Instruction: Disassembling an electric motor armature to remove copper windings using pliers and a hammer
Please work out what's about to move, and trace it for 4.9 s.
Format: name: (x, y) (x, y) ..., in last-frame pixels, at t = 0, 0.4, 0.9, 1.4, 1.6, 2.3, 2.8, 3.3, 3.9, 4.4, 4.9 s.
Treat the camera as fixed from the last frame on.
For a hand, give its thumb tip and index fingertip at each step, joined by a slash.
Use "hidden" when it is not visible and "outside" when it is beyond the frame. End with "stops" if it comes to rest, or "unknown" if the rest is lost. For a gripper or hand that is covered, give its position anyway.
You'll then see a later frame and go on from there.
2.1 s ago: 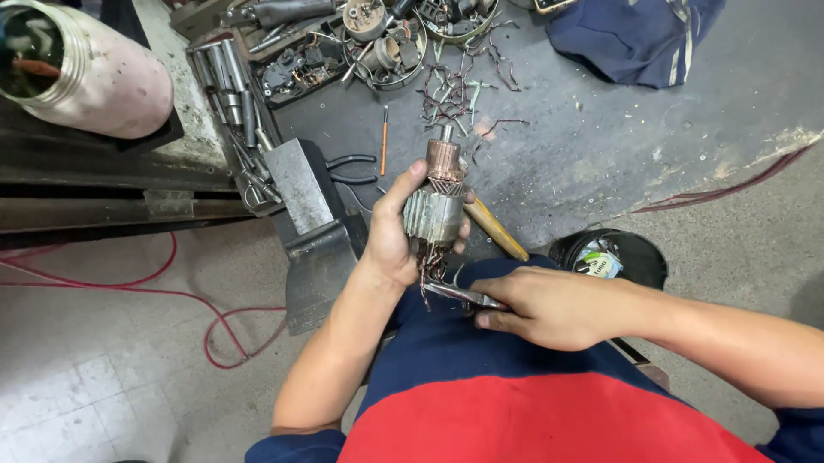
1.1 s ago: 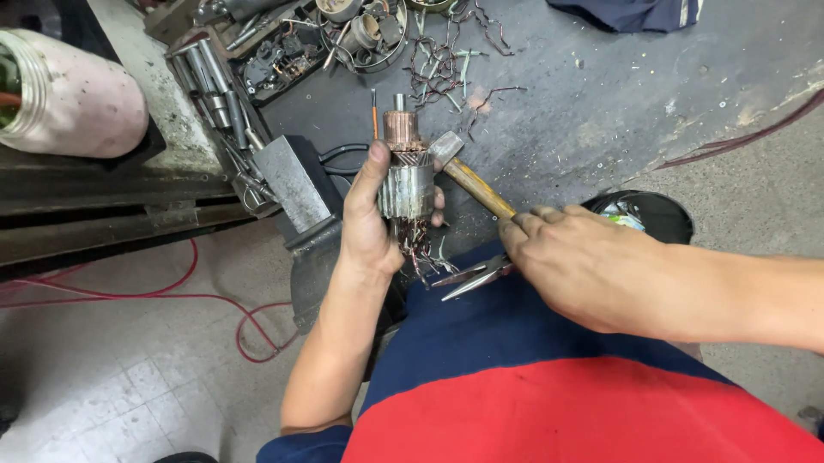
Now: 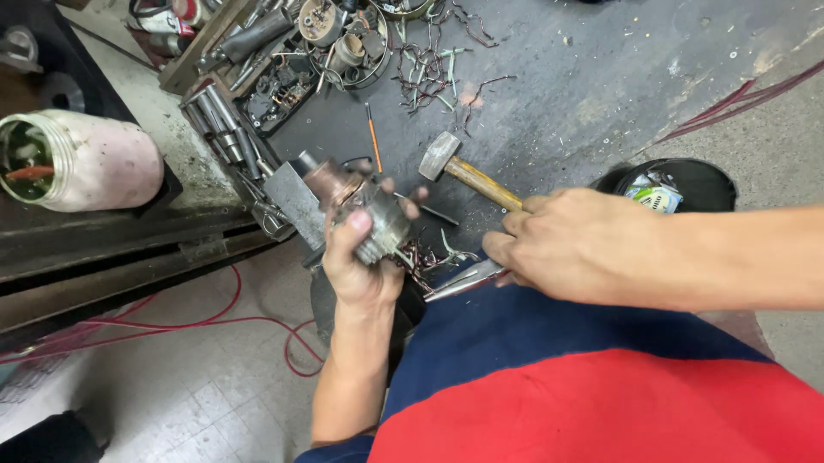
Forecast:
motor armature with copper windings: (367, 219) (342, 300) (341, 334) (325, 294) (317, 293) (332, 225) (326, 233) (330, 231) (327, 225) (371, 221) (383, 257)
needle-nose pliers: (479, 275) (513, 275) (491, 243) (498, 266) (535, 265) (494, 273) (487, 241) (479, 245) (488, 294) (531, 200) (471, 264)
left hand: (368, 221)/(363, 174) (330, 331)/(326, 270) (331, 384)/(316, 314) (290, 323)/(310, 257) (283, 321)/(307, 257) (280, 237)/(314, 193) (288, 245)/(309, 203) (304, 231)/(319, 190) (339, 241)/(307, 190) (359, 226)/(356, 191) (361, 273)/(405, 215)
right hand: (505, 275)/(520, 255) (530, 249)/(543, 235) (515, 214)/(510, 205) (515, 276)/(516, 259) (536, 271)/(521, 260) (474, 289)/(453, 252) (466, 265)/(469, 250) (452, 266)/(452, 248) (470, 334)/(473, 339) (505, 235)/(510, 231) (475, 292)/(504, 283)

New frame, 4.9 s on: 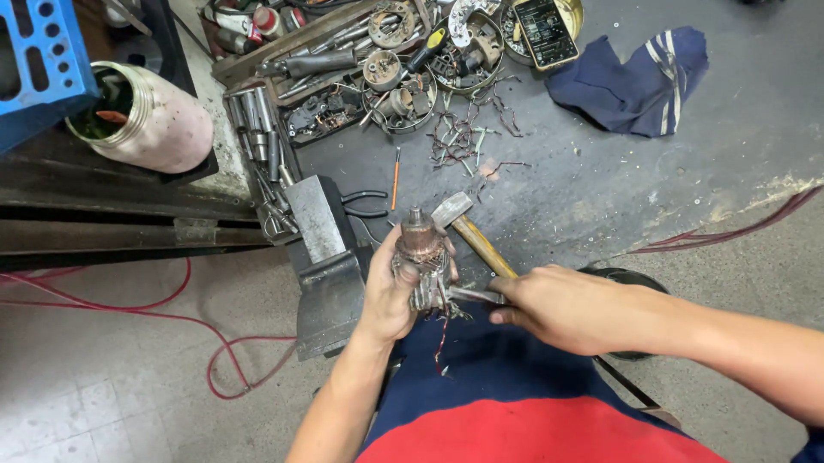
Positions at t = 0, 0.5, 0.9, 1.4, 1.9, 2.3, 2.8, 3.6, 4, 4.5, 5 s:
motor armature with copper windings: (424, 264) (441, 273) (451, 282) (452, 286) (484, 294) (493, 310) (415, 275) (453, 309) (422, 353) (391, 340) (347, 357)
needle-nose pliers: (483, 297) (497, 299) (505, 311) (494, 316) (507, 317) (532, 339) (551, 221) (537, 177) stops
left hand: (408, 270)/(445, 233) (439, 270)/(437, 231) (464, 288)/(464, 250) (457, 274)/(469, 243) (494, 280)/(509, 267) (499, 283)/(521, 291) (370, 265)/(443, 243) (392, 292)/(469, 268) (376, 309)/(441, 296) (263, 369)/(270, 353) (282, 401)/(314, 353)
right hand: (492, 318)/(518, 316) (503, 320)/(516, 309) (513, 330)/(515, 305) (523, 357)/(504, 350) (513, 351)/(514, 335) (548, 364)/(546, 378) (537, 238)/(543, 241) (510, 251)/(498, 198) (455, 364)/(418, 322) (403, 353)/(410, 308) (375, 349)/(392, 324)

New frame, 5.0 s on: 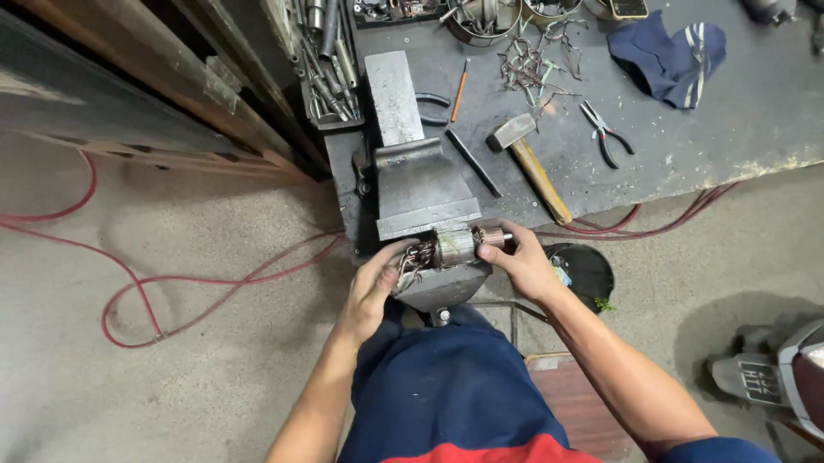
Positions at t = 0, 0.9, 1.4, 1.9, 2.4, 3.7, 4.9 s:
motor armature with copper windings: (453, 248) (437, 246) (438, 233) (430, 228) (441, 225) (439, 237) (449, 231)
steel vise handle: (443, 316) (443, 316) (430, 320) (389, 322) (429, 323) (470, 300) (482, 293)
left hand: (405, 272)/(416, 239) (375, 224)/(403, 223) (417, 264)/(402, 243) (413, 255)/(391, 238) (413, 253)/(407, 235) (416, 257)/(406, 242) (422, 260)/(413, 239)
right hand: (478, 247)/(484, 231) (495, 240)/(489, 236) (448, 279)/(461, 278) (333, 346)/(360, 330) (340, 291)/(344, 287) (491, 281)/(511, 277) (546, 237)/(541, 241)

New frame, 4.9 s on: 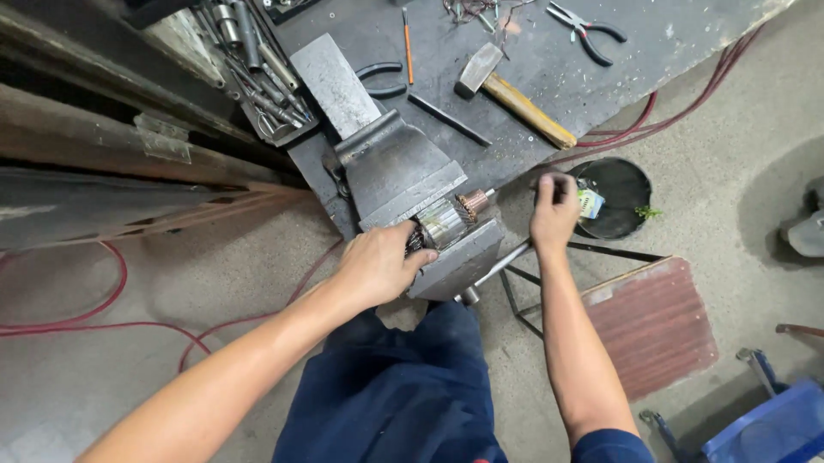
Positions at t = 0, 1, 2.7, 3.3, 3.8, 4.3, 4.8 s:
motor armature with copper windings: (442, 223) (478, 159) stops
steel vise handle: (506, 261) (497, 266) (477, 192) (462, 234) (452, 261) (443, 304) (386, 314)
left hand: (429, 260)/(413, 240) (531, 284)/(535, 273) unknown
right hand: (549, 179)/(545, 184) (484, 289)/(480, 279) outside (454, 269)/(450, 263) (449, 224)/(453, 236) (439, 264)/(432, 275) (371, 295)/(371, 307)

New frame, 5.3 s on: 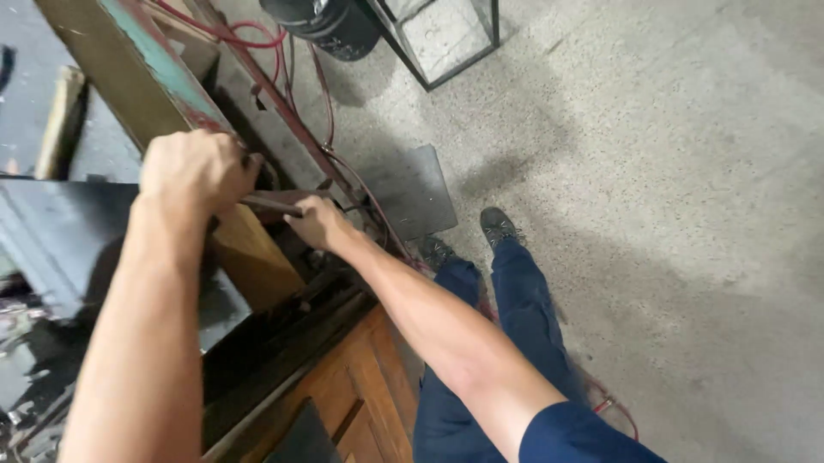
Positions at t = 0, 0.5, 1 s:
steel vise handle: (264, 202) (279, 157) (269, 159)
left hand: (243, 160)/(214, 169) (243, 104)/(255, 118) (234, 95)/(244, 98)
right hand: (280, 214)/(291, 224) (282, 179)/(287, 179) (285, 185)/(294, 199)

